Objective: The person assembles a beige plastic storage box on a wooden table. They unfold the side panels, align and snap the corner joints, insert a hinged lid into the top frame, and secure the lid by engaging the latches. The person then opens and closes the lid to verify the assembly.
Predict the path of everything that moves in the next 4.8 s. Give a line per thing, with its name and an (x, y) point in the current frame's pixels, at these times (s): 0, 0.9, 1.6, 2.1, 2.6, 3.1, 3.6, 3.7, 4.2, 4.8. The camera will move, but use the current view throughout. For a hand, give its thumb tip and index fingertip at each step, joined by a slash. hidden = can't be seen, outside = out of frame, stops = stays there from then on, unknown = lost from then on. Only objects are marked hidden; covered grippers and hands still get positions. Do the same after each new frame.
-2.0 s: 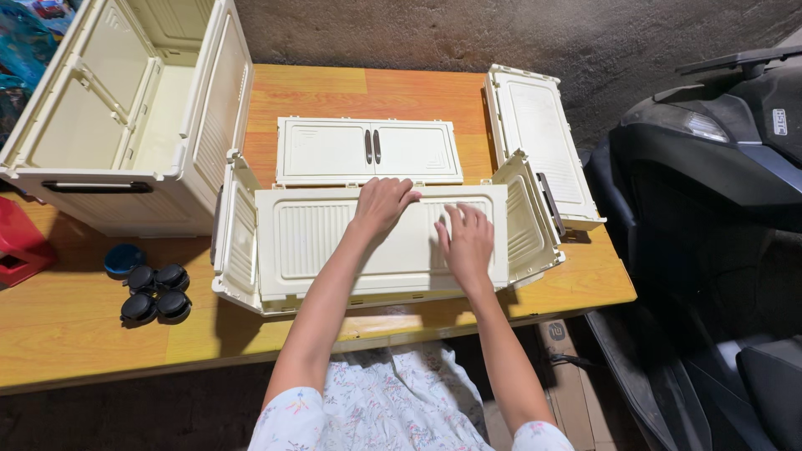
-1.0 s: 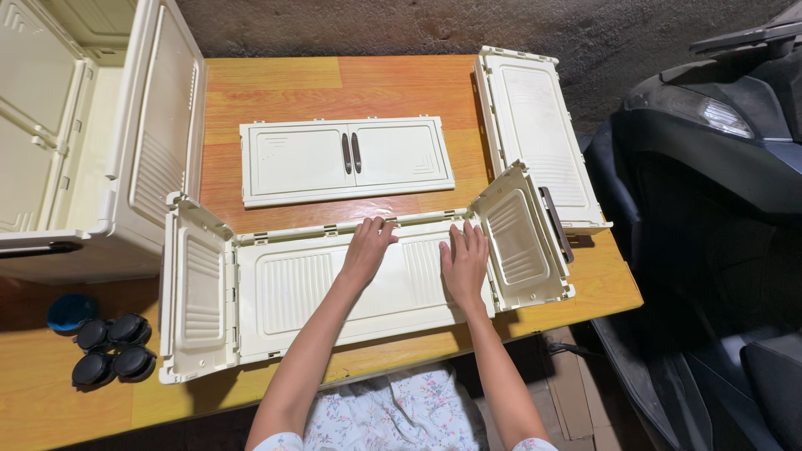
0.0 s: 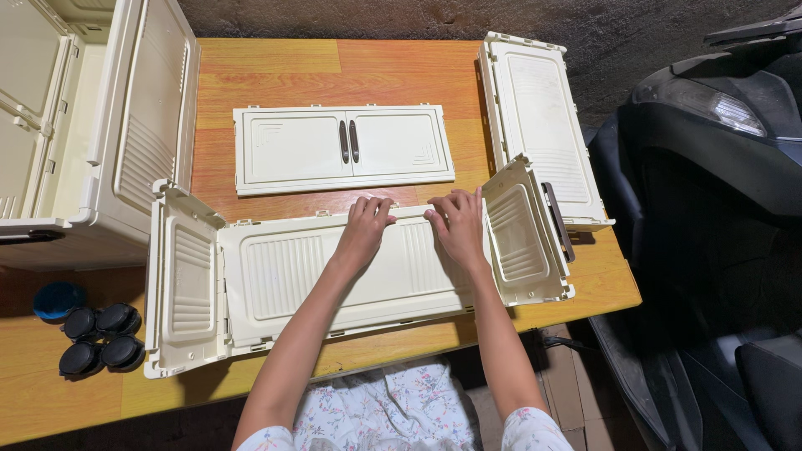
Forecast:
left hand: (389, 220)/(390, 202) (389, 224)/(386, 210) (390, 223)/(385, 212) (388, 223)/(382, 206) (380, 224)/(376, 218) (383, 227)/(378, 220) (315, 237)/(316, 226) (316, 233)/(317, 225) (264, 241)/(244, 231) (262, 246)/(248, 230)
right hand: (427, 214)/(431, 203) (433, 232)/(439, 223) (438, 230)/(442, 223) (436, 230)/(441, 223) (437, 230)/(443, 223) (421, 232)/(420, 220) (336, 239)/(325, 225) (336, 240)/(324, 225) (287, 244)/(267, 232) (281, 239)/(259, 226)

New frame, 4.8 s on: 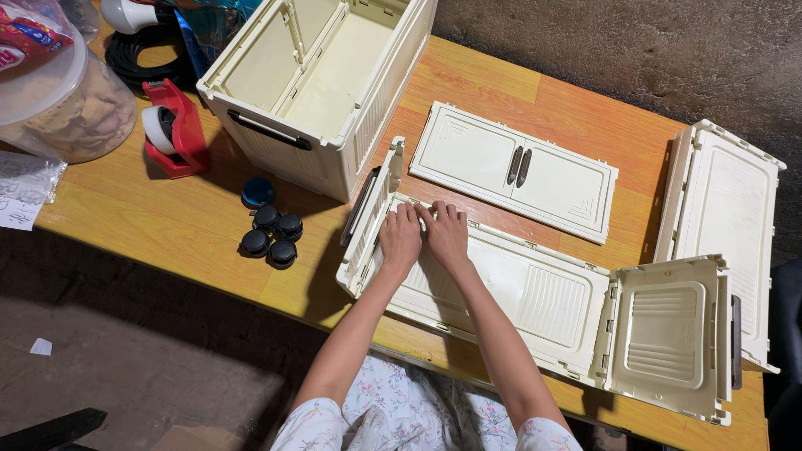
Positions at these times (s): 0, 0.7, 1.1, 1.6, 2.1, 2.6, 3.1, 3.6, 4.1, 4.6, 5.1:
beige folding storage box with hinged panels: (499, 284) (497, 286) (498, 285) (494, 284) (492, 282) (485, 288) (483, 283) (482, 287) (473, 284) (476, 285) (486, 281)
left hand: (410, 222)/(406, 203) (426, 228)/(427, 208) (461, 242)/(471, 223) (460, 241)/(470, 226) (482, 252)/(493, 232) (511, 267)/(526, 250) (512, 262)/(529, 244) (562, 291)/(568, 263) (580, 285)/(596, 265) (582, 287)/(595, 267) (541, 305)/(553, 285)
right hand: (429, 223)/(417, 205) (458, 239)/(461, 225) (479, 248)/(484, 228) (475, 245)/(477, 227) (517, 264)/(531, 247) (540, 275)/(535, 256) (536, 266)/(532, 253) (583, 289)/(597, 276) (593, 291)/(595, 271) (590, 288)/(597, 271) (541, 330)/(551, 308)

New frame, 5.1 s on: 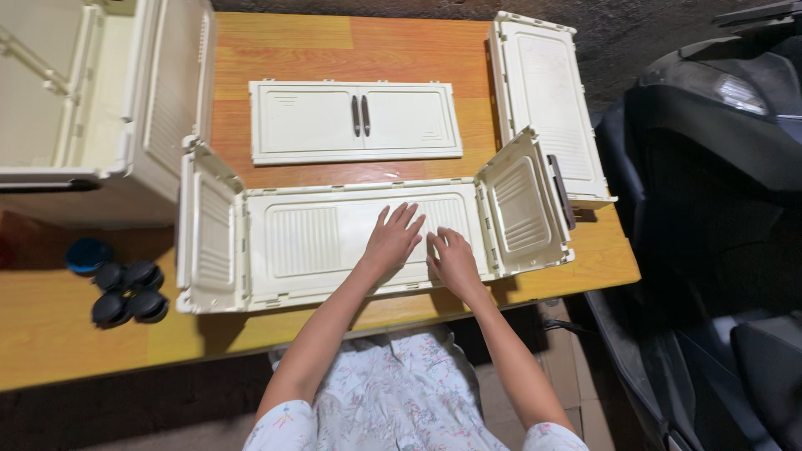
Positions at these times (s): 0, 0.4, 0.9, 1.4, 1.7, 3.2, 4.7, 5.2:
left hand: (420, 238)/(423, 215) (393, 288)/(386, 282) (407, 280)/(400, 274) (448, 279)/(441, 271) (451, 282)/(439, 269) (443, 162)/(455, 148) (472, 157)/(486, 144) (480, 155)/(494, 138)
right hand: (431, 258)/(430, 236) (427, 280)/(423, 278) (463, 260)/(459, 259) (469, 269)/(466, 265) (471, 271)/(470, 264) (533, 146)/(535, 130) (520, 151)/(521, 124) (522, 149)/(523, 125)

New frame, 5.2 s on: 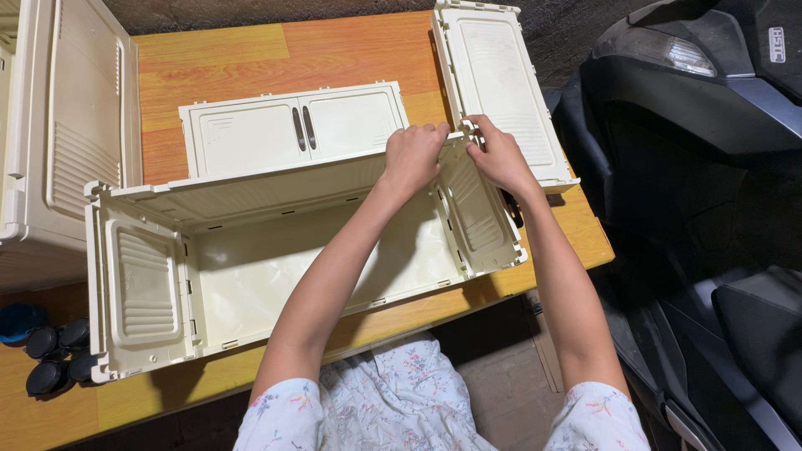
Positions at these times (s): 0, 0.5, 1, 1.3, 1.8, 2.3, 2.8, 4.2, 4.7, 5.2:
left hand: (427, 155)/(438, 136) (423, 148)/(436, 133) (444, 153)/(443, 133) (431, 138)/(446, 129) (431, 137)/(447, 124) (439, 135)/(445, 128) (443, 132)/(441, 132) (447, 147)/(456, 125) (426, 207)/(429, 175) (426, 205)/(431, 189)
right hand: (468, 145)/(467, 119) (467, 145)/(466, 118) (465, 148)/(465, 121) (466, 145)/(465, 119) (465, 147)/(464, 119) (457, 138)/(462, 118) (460, 133)/(461, 121) (475, 132)/(466, 129) (485, 179)/(466, 184) (477, 181)/(462, 184)

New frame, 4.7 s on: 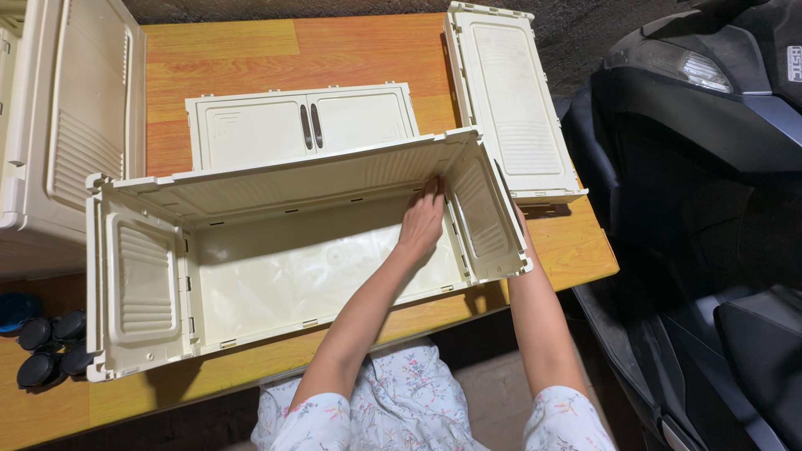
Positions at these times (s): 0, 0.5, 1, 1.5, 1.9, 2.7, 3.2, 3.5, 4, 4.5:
beige folding storage box with hinged panels: (316, 248) (315, 251) (317, 249) (325, 247) (320, 246) (323, 249) (324, 245) (325, 243) (338, 233) (337, 238)
left hand: (433, 212)/(437, 181) (433, 211)/(439, 195) (434, 212)/(439, 193) (462, 155)/(469, 139) (448, 142)/(455, 135) (458, 139)/(460, 137) (454, 144)/(447, 142) (452, 143)/(442, 143) (343, 150)/(337, 154) (229, 168)/(225, 171)
right hand: (494, 187)/(474, 191) (485, 189)/(469, 191) (481, 188)/(469, 187) (496, 124)/(486, 119) (473, 142)/(473, 128) (477, 139)/(481, 127) (473, 136)/(473, 126) (478, 131)/(473, 128) (382, 158)/(375, 127) (262, 171)/(252, 152)

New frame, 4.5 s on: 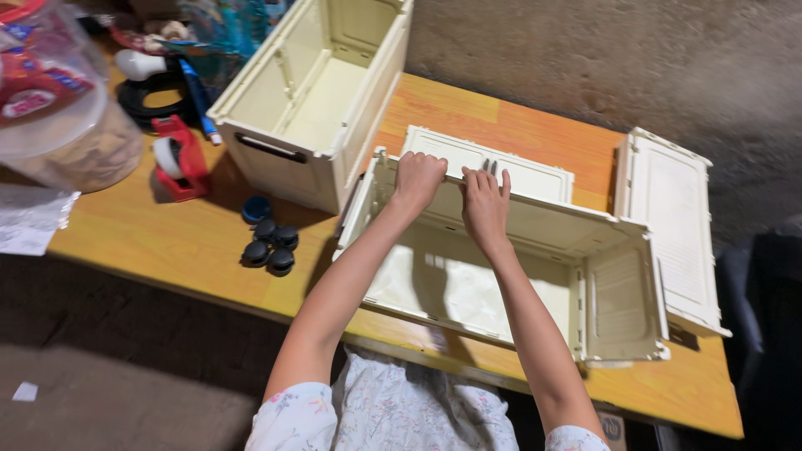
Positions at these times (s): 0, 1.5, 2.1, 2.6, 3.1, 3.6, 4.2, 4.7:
left hand: (439, 174)/(435, 175) (385, 149)/(389, 156) (386, 148)/(391, 157) (391, 149)/(393, 154) (392, 157)/(390, 157) (394, 157)/(392, 145) (386, 160)/(387, 148) (385, 157)/(388, 147)
right hand: (464, 185)/(465, 170) (402, 161)/(408, 160) (403, 162)/(409, 161) (402, 160)/(410, 158) (403, 163)/(409, 160) (402, 159)/(410, 158) (394, 169)/(408, 153) (396, 168)/(409, 155)

